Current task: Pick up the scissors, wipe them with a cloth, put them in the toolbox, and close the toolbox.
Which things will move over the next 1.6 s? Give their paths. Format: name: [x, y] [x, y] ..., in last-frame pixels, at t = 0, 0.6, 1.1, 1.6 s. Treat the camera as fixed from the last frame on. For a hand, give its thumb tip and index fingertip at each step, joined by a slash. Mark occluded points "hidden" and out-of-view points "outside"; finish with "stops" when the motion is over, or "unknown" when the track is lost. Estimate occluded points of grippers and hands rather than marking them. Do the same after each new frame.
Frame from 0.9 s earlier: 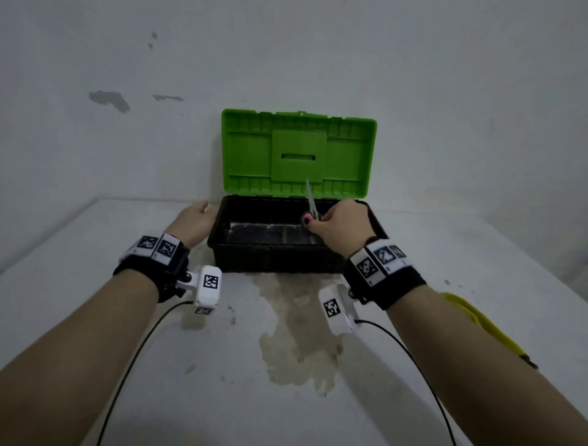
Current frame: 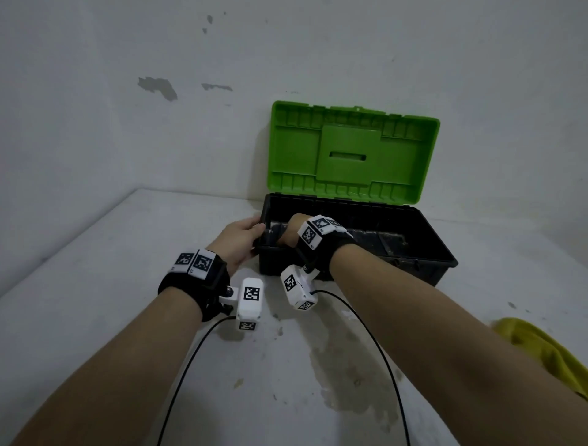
green toolbox lid: [350, 154] [350, 154] [349, 155] [359, 164]
left hand: [262, 228]/[274, 217] [282, 181]/[272, 181] [289, 100]/[269, 113] [262, 120]/[271, 131]
right hand: [279, 242]/[285, 237] [391, 195]/[398, 212] [439, 122]/[435, 146] [465, 150]/[452, 160]

